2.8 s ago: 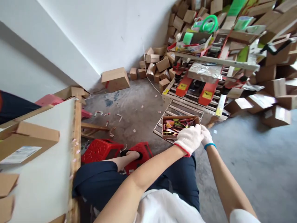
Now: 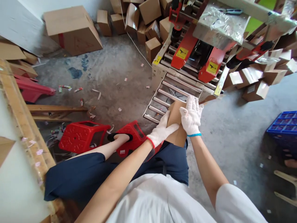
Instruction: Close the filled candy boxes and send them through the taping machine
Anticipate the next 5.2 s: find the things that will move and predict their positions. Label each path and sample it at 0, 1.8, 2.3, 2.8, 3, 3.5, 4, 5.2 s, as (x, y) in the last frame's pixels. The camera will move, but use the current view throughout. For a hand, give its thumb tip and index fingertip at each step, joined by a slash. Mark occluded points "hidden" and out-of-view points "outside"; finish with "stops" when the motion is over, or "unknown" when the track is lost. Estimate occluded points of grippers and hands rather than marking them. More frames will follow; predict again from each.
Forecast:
cardboard candy box: hidden outside (73, 172) (169, 113) (173, 113) (166, 108) (163, 107) (167, 116)
left hand: (176, 125)/(169, 111) outside (121, 185)/(112, 180) (209, 126)/(217, 116) (167, 124)/(159, 111) (160, 113)/(162, 111) (155, 109)/(147, 92) (160, 108)/(165, 105)

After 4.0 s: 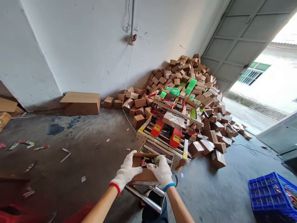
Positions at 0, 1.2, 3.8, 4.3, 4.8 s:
cardboard candy box: (145, 167) (149, 177) hidden hidden hidden
left hand: (139, 169)/(135, 153) (143, 165)/(147, 165) unknown
right hand: (151, 166)/(155, 161) (148, 167)/(152, 160) (162, 165)/(162, 166) (170, 183)/(169, 170) (162, 174)/(161, 171)

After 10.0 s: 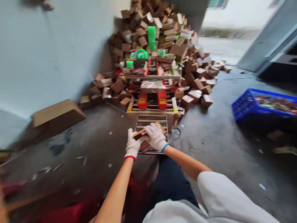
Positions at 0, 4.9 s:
left hand: (141, 135)/(136, 131) (166, 130)/(156, 121)
right hand: (146, 139)/(144, 130) (170, 135)/(170, 132)

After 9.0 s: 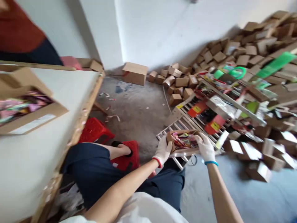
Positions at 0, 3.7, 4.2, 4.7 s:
cardboard candy box: (184, 142) (184, 141) (179, 133) (174, 133)
right hand: (196, 136)/(197, 133) (205, 137)/(200, 133) (193, 126)/(193, 125) (184, 135)/(183, 129)

